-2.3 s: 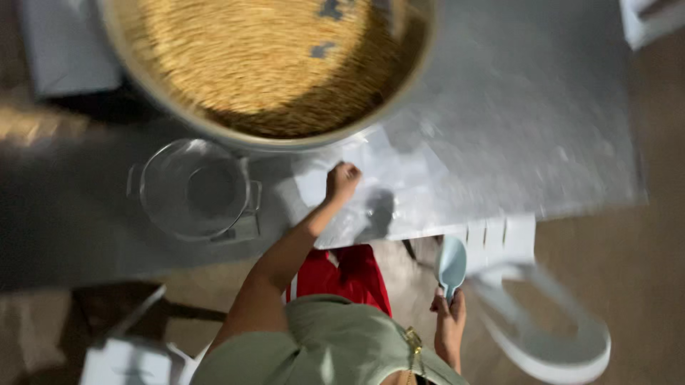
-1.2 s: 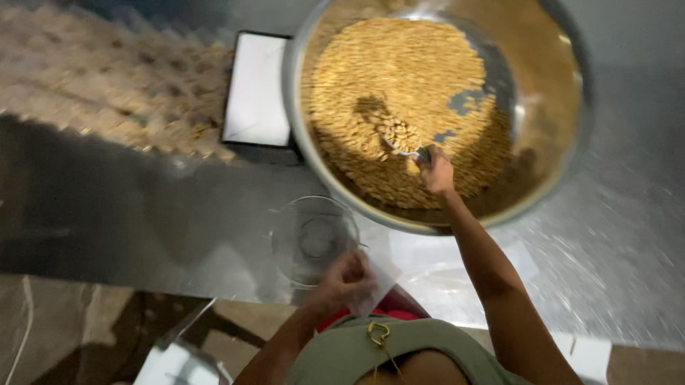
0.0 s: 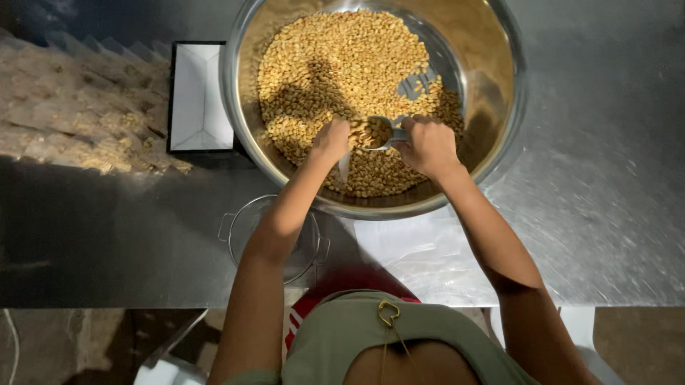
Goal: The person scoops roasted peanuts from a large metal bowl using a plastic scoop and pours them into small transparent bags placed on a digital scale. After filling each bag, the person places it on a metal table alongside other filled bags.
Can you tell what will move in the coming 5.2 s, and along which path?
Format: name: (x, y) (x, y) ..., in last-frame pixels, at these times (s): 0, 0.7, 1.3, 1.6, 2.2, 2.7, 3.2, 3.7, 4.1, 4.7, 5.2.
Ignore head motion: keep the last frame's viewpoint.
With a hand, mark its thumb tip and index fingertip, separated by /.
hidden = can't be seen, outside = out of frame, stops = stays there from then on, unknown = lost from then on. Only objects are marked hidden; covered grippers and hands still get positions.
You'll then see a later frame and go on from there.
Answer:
light blue plastic scoop: (379, 133) (374, 126) (371, 118) (372, 116) (372, 115) (422, 138) (369, 154) (387, 108) (390, 110) (407, 84) (368, 154)
small transparent plastic bag: (345, 156) (336, 143) (341, 138) (341, 138) (343, 138) (320, 128) (314, 125) (341, 125) (348, 126) (339, 117) (174, 170)
left hand: (339, 143)/(336, 141) (325, 136)/(328, 125) (335, 137)/(332, 119) (331, 133)/(333, 119) (336, 133)/(338, 123) (308, 118)/(315, 114) (307, 113)/(318, 105) (350, 120)/(346, 116) (353, 126)/(350, 118) (335, 126)/(341, 95) (181, 163)/(183, 132)
right hand: (393, 145)/(404, 133) (393, 139)/(402, 126) (388, 127)/(399, 117) (389, 128)/(399, 115) (393, 127)/(400, 113) (432, 139)/(438, 124) (389, 164)/(388, 156) (410, 116)/(417, 98) (409, 118)/(414, 97) (428, 106)/(436, 86) (374, 165)/(376, 154)

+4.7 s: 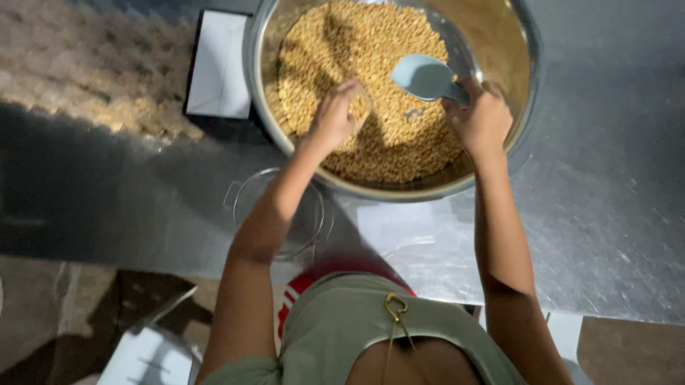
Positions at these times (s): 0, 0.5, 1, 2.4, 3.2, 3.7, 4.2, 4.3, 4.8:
light blue plastic scoop: (429, 80) (376, 148) (389, 148) (377, 142) (365, 129) (355, 83) (276, 142) (270, 160) (267, 166)
small transparent plastic bag: (359, 107) (190, 145) (183, 205) (272, 196) (212, 227) stops
left hand: (348, 115)/(358, 84) (188, 138)/(194, 104) (195, 211)/(178, 186) (273, 194)/(273, 184) (255, 279)/(244, 270) (289, 293)/(285, 287) stops
right hand: (448, 106)/(459, 86) (380, 159)/(383, 148) (401, 159)/(406, 143) (393, 150)/(394, 139) (367, 148)/(370, 132) (372, 104)/(377, 90) (301, 151)/(296, 137) (292, 161)/(286, 145) (291, 168)/(281, 153)

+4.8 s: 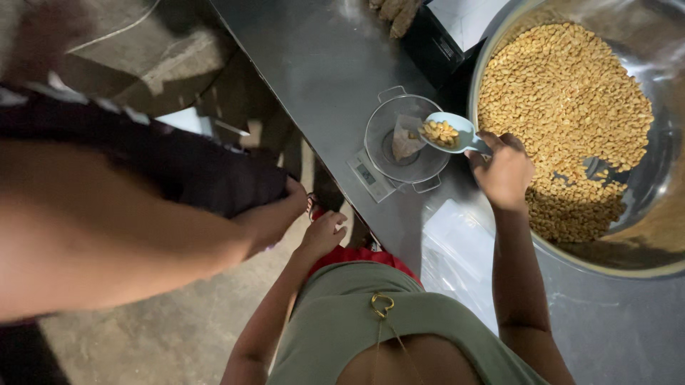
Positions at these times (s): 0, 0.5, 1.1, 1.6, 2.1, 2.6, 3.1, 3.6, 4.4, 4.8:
light blue plastic scoop: (455, 135) (451, 138) (452, 159) (459, 164) (460, 163) (444, 150) (440, 150) (475, 172) (498, 195) (528, 280)
small transparent plastic bag: (407, 138) (407, 138) (401, 131) (413, 118) (414, 122) (412, 119) (416, 126) (503, 141) (528, 166) (514, 156)
left hand: (345, 229)/(344, 221) (351, 212)/(351, 198) (408, 138)/(402, 128) (402, 131)/(408, 115) (405, 138)/(410, 125) (402, 140)/(406, 123) (401, 142)/(410, 125) (434, 156)/(445, 145) (455, 172)/(456, 165) (453, 170)/(447, 161)
right hand: (469, 156)/(477, 137) (469, 159)/(477, 140) (464, 185)/(474, 171) (468, 191)/(485, 178) (465, 188)/(484, 175) (458, 171)/(471, 153) (455, 174)/(468, 153) (482, 198)/(497, 181) (493, 227)/(507, 205) (514, 313)/(539, 307)

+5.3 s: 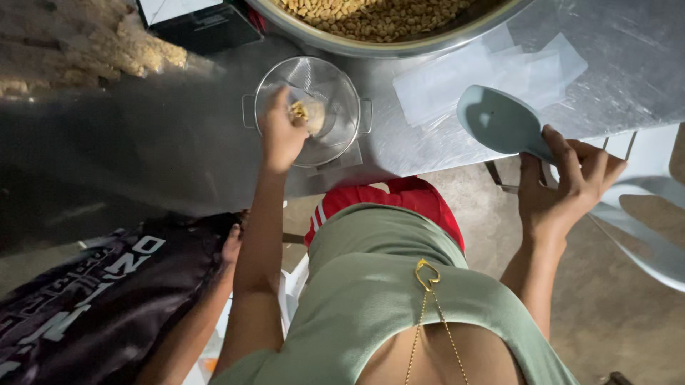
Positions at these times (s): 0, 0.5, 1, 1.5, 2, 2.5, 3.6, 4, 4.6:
light blue plastic scoop: (505, 125) (485, 128) (483, 128) (477, 128) (475, 133) (473, 133) (468, 9) (393, 18) (390, 13)
small transparent plastic bag: (307, 112) (313, 108) (312, 103) (317, 102) (311, 104) (320, 106) (320, 117) stops
left hand: (299, 121)/(286, 85) (305, 118)/(293, 81) (305, 106)/(300, 86) (307, 104)/(308, 77) (305, 117)/(298, 85) (311, 108)/(310, 82) (260, 157)/(241, 136) (300, 231)/(284, 223) (317, 243)/(311, 240)
right hand: (529, 169)/(544, 138) (510, 163)/(523, 137) (505, 164)/(520, 138) (502, 162)/(515, 136) (501, 163)/(514, 137) (498, 163)/(509, 137) (506, 38)/(511, 19) (404, 24)/(407, 4) (420, 27)/(421, 8)

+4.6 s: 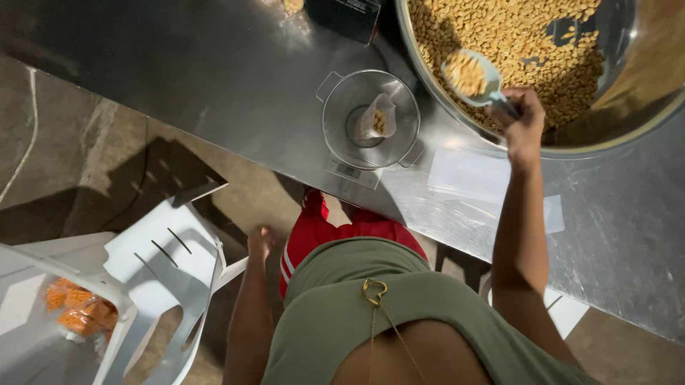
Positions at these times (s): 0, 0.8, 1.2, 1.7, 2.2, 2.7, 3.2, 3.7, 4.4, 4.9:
light blue plastic scoop: (477, 82) (436, 122) (432, 123) (434, 124) (435, 123) (433, 122) (435, 120) (432, 120) (434, 117) (438, 117)
left hand: (279, 223)/(275, 218) (279, 230)/(275, 231) (285, 221)/(282, 219) (286, 223)/(284, 221) (287, 222)/(285, 220) stops
right hand: (491, 108)/(501, 95) (461, 145)/(469, 125) (459, 145)/(467, 125) (460, 146)/(467, 124) (462, 144)/(467, 122) (459, 143)/(466, 121) (460, 142)/(467, 118) (458, 142)/(466, 119) (460, 140)/(468, 119) (464, 140)/(472, 120)

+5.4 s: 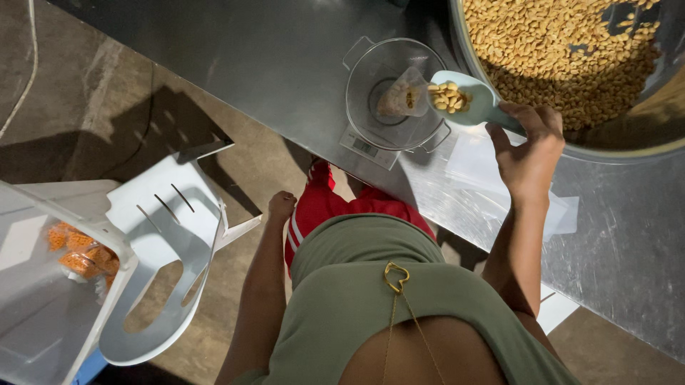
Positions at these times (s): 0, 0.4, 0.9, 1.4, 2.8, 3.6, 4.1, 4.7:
light blue plastic scoop: (468, 99) (466, 104) (468, 104) (472, 105) (493, 114) outside outside outside
small transparent plastic bag: (405, 94) (405, 94) (405, 94) (405, 94) outside outside outside hidden
left hand: (295, 197)/(292, 195) (295, 197)/(293, 195) (296, 196)/(294, 193) (297, 195)/(294, 192) (324, 29)/(331, 13) outside outside outside
right hand: (492, 131)/(504, 108) (490, 132)/(502, 111) (492, 134)/(503, 112) (495, 136)/(508, 117) (505, 156)/(522, 144) outside outside outside

